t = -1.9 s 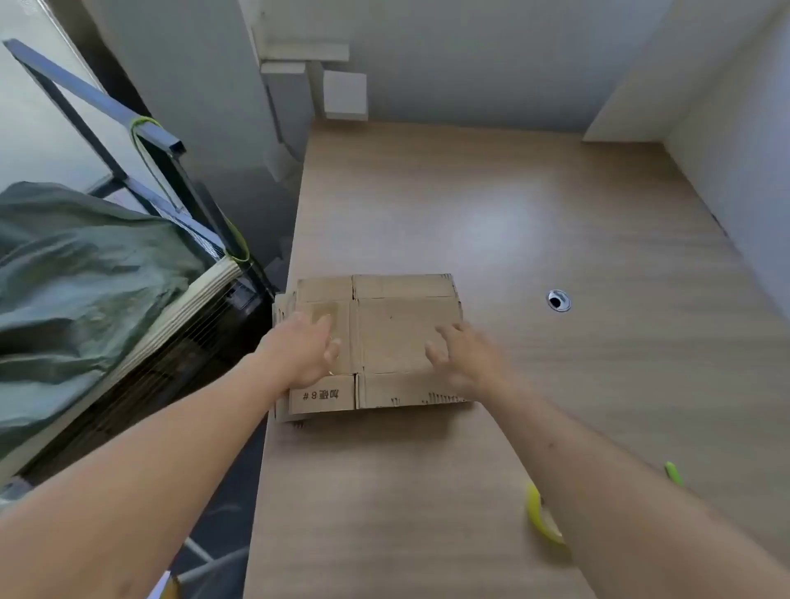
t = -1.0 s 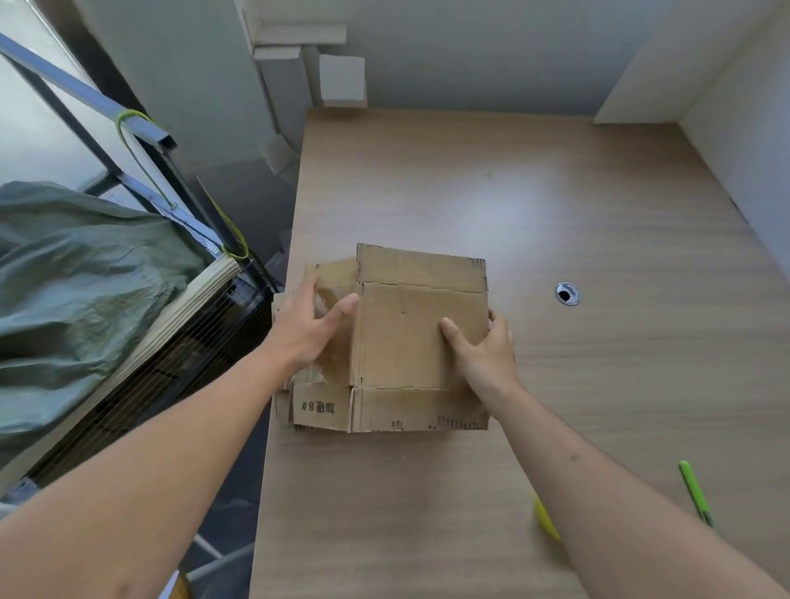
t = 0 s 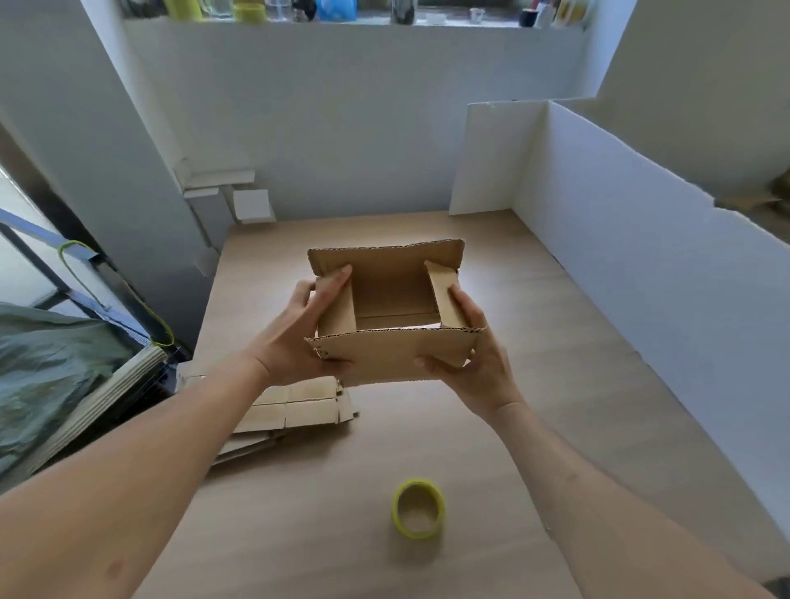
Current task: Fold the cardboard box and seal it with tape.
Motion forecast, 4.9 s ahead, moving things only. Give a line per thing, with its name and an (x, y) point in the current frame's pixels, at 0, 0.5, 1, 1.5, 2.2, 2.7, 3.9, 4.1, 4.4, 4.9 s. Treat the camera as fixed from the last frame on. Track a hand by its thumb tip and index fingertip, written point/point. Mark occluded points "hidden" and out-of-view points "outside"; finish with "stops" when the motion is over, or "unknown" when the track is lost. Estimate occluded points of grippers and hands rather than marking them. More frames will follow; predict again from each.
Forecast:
brown cardboard box: (389, 315) (518, 337) (498, 330) (530, 336) (517, 357) (498, 373) (483, 382) (489, 388) (504, 396) (466, 407)
left hand: (348, 369)/(343, 268) (471, 389)/(473, 292) (461, 386)/(460, 310) (509, 382)/(472, 300) (487, 393)/(480, 346) (478, 410)/(468, 360) (480, 407)/(471, 367) (486, 411)/(479, 371) (502, 421)/(494, 379) (458, 427)/(454, 388)
right hand: (415, 363)/(455, 289) (551, 375)/(574, 308) (546, 325)/(547, 301) (569, 328)/(576, 305) (553, 345)/(552, 322) (527, 371)/(528, 348) (544, 376)/(527, 394) (543, 384)/(522, 395) (542, 396)/(539, 385) (508, 390)/(491, 395)

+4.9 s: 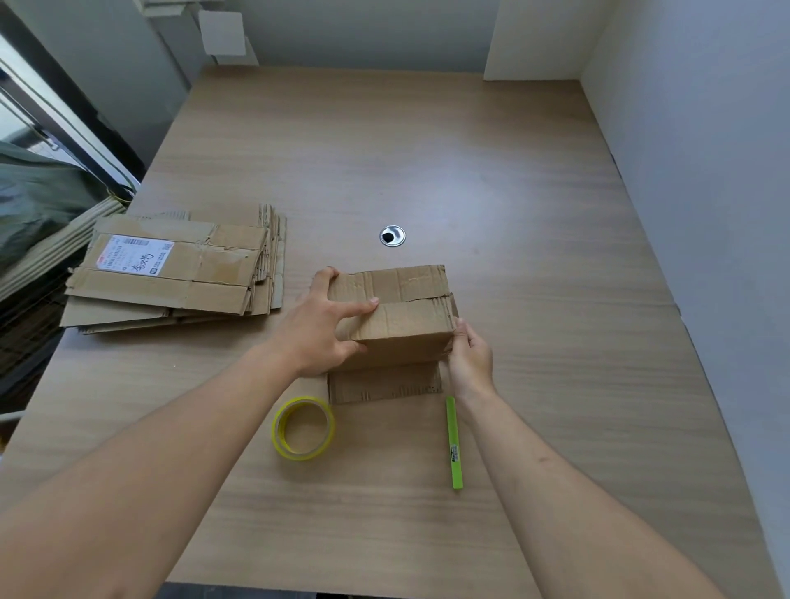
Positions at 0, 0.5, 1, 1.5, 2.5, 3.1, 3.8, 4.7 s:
brown cardboard box: (393, 329) (388, 331) (373, 332) (374, 333) (375, 348) stops
yellow roll of clear tape: (302, 429) (302, 429) (308, 430) (308, 398) (355, 322) (369, 317) (389, 300) hidden
left hand: (367, 350)/(377, 301) (358, 354)/(372, 304) (345, 428)/(305, 381) (316, 431)/(325, 353) (363, 338)/(375, 305) (385, 324)/(382, 299) (425, 312)/(354, 307) (428, 316)/(396, 306)
right hand: (455, 318)/(436, 320) (389, 322)/(393, 299) (382, 326)/(388, 307) (385, 333)/(383, 323) (394, 316)/(395, 322) (403, 312)/(397, 310) (450, 303)/(444, 307) (460, 326)/(458, 327)

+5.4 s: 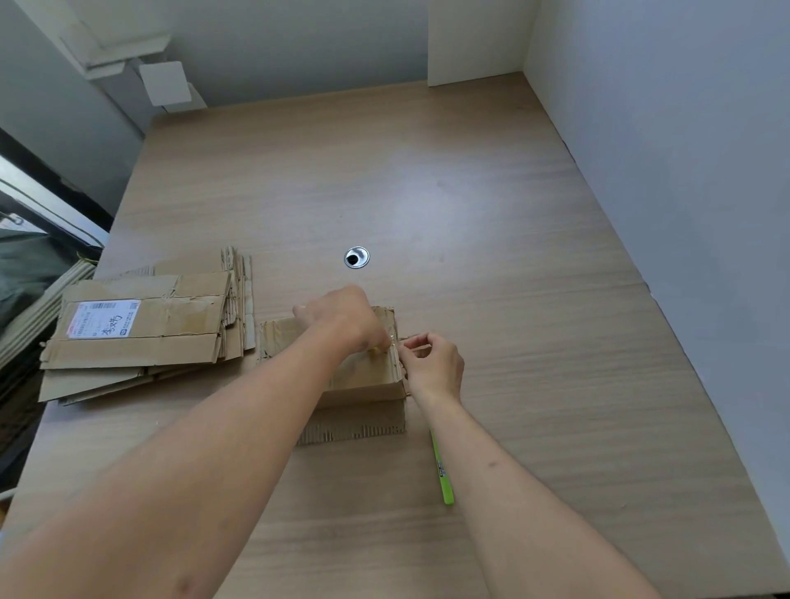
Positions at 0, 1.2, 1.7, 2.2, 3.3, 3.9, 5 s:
brown cardboard box: (349, 374) (322, 392) (318, 401) (316, 403) (327, 398) (328, 393) (344, 382)
yellow roll of clear tape: hidden (255, 386) (233, 415) (220, 442) (234, 416) (169, 448) (230, 404)
left hand: (385, 344)/(360, 329) (303, 353)/(314, 356) (278, 372)/(300, 371) (271, 384)/(301, 376) (284, 380)/(291, 384) (203, 404)/(231, 398) (251, 393)/(230, 413)
right hand: (399, 350)/(405, 352) (383, 350)/(387, 329) (379, 372)/(351, 332) (379, 375)/(352, 327) (329, 365)/(359, 325) (338, 362)/(365, 323) (322, 360)/(374, 313)

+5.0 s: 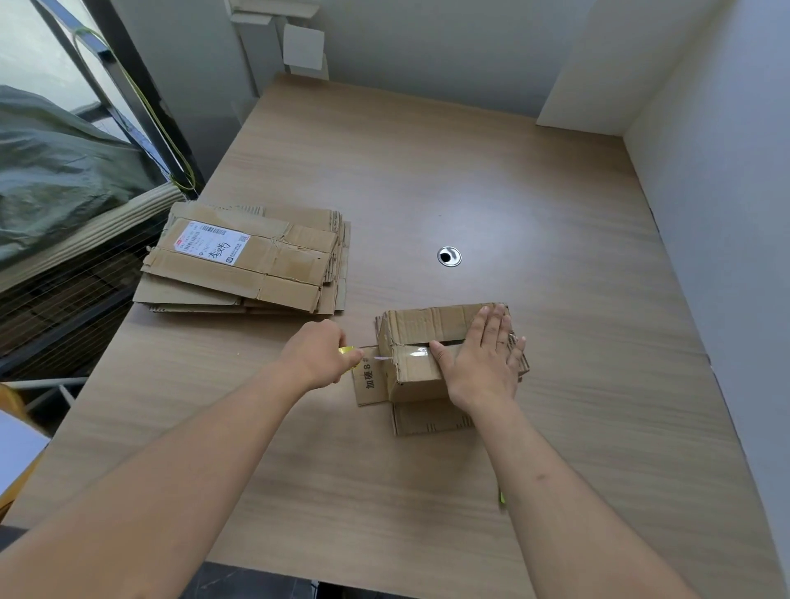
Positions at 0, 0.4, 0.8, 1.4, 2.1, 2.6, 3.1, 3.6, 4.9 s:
brown cardboard box: (434, 364) (440, 360) (457, 353) (459, 353) (452, 343) stops
yellow roll of clear tape: (339, 353) (349, 350) (362, 343) (365, 346) (370, 359) (376, 376) (372, 376) (367, 373) (356, 386)
green utility knife: (501, 498) (501, 498) (501, 498) (501, 498) (516, 442) (532, 458) (521, 392) (460, 375) (403, 377)
left hand: (360, 349)/(337, 361) (372, 345)/(348, 358) (383, 338)/(360, 350) (386, 342)/(363, 354) (385, 352)/(367, 368) (377, 362)/(364, 374) (372, 363)/(359, 378) (367, 359)/(355, 373) (380, 351)/(376, 362)
right hand: (436, 337)/(490, 309) (406, 333)/(487, 310) (432, 326)/(503, 303) (461, 334)/(489, 310) (511, 439)/(530, 432) (517, 468)/(519, 474) (523, 406)/(505, 413) (469, 387)/(471, 407) (407, 388)/(418, 376)

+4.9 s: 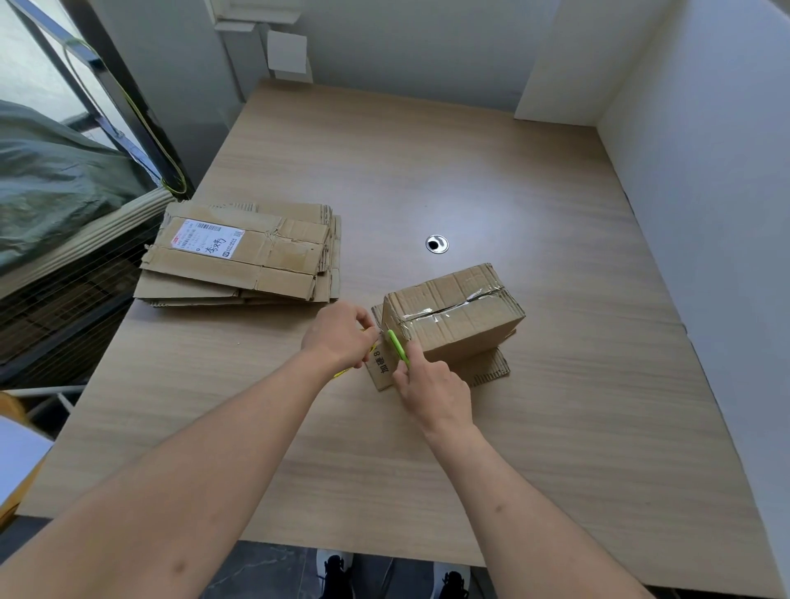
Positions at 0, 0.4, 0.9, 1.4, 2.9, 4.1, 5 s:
brown cardboard box: (447, 325) (447, 325) (447, 325) (447, 325) (433, 304) (437, 288) (445, 295)
yellow roll of clear tape: (354, 361) (365, 336) (351, 320) (323, 307) (337, 300) (353, 334) (411, 317)
green utility knife: (397, 347) (395, 342) (395, 355) (385, 367) (432, 432) stops
left hand: (375, 327)/(372, 337) (385, 332)/(385, 336) (369, 315)/(369, 320) (341, 297)/(342, 300) (358, 291)/(357, 300) (360, 330)/(366, 327) (425, 316)/(431, 316)
right hand: (402, 360)/(412, 349) (403, 353)/(410, 353) (407, 366)/(413, 370) (400, 374)/(408, 381) (385, 310)/(410, 300) (415, 325)/(433, 304) (433, 314)/(434, 308)

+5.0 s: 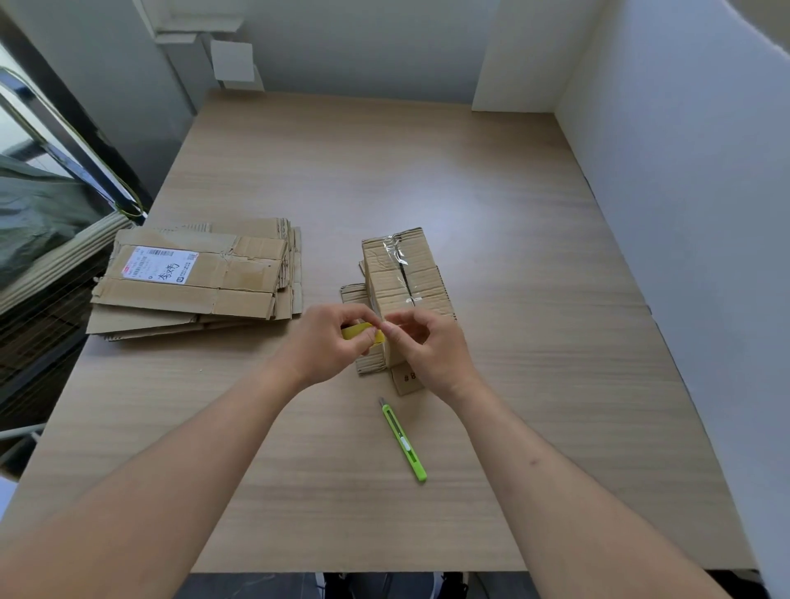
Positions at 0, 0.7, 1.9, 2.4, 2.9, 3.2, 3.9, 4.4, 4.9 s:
yellow roll of clear tape: (362, 333) (379, 339) (376, 338) (373, 339) (372, 340) (373, 342) (376, 338) (349, 348) (330, 343)
left hand: (375, 331)/(382, 330) (413, 317)/(388, 318) (398, 326)/(391, 294) (398, 330)/(390, 299) (397, 331)/(391, 299) (397, 336)/(391, 299) (394, 339)/(392, 296) (366, 339)/(368, 306) (346, 333)/(345, 336)
right hand: (384, 327)/(387, 321) (430, 313)/(430, 317) (464, 314)/(465, 317) (456, 320)/(458, 322) (439, 320)/(439, 314) (431, 332)/(432, 322) (404, 330)/(401, 313) (396, 330)/(404, 315) (396, 330)/(406, 313)

